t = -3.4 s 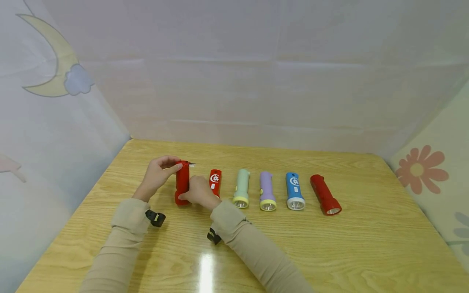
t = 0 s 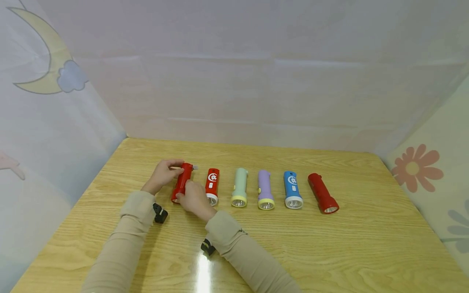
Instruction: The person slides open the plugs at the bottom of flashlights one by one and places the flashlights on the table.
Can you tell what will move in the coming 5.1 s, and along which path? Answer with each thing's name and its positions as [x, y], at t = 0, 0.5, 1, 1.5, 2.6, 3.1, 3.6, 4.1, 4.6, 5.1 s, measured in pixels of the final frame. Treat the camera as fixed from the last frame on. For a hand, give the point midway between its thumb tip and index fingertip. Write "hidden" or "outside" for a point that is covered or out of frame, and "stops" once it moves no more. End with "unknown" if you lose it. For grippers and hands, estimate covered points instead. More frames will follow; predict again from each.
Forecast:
solid red flashlight: [182, 181] [183, 182] [183, 183] [183, 184] [186, 192] stops
left hand: [187, 166] [188, 168] [189, 169] [189, 169] [188, 166] [191, 173] [193, 179] [200, 179] [206, 174] [208, 171]
right hand: [184, 193] [184, 193] [185, 193] [186, 192] [194, 192] [210, 198] [225, 200] [233, 202] [228, 199] [224, 200]

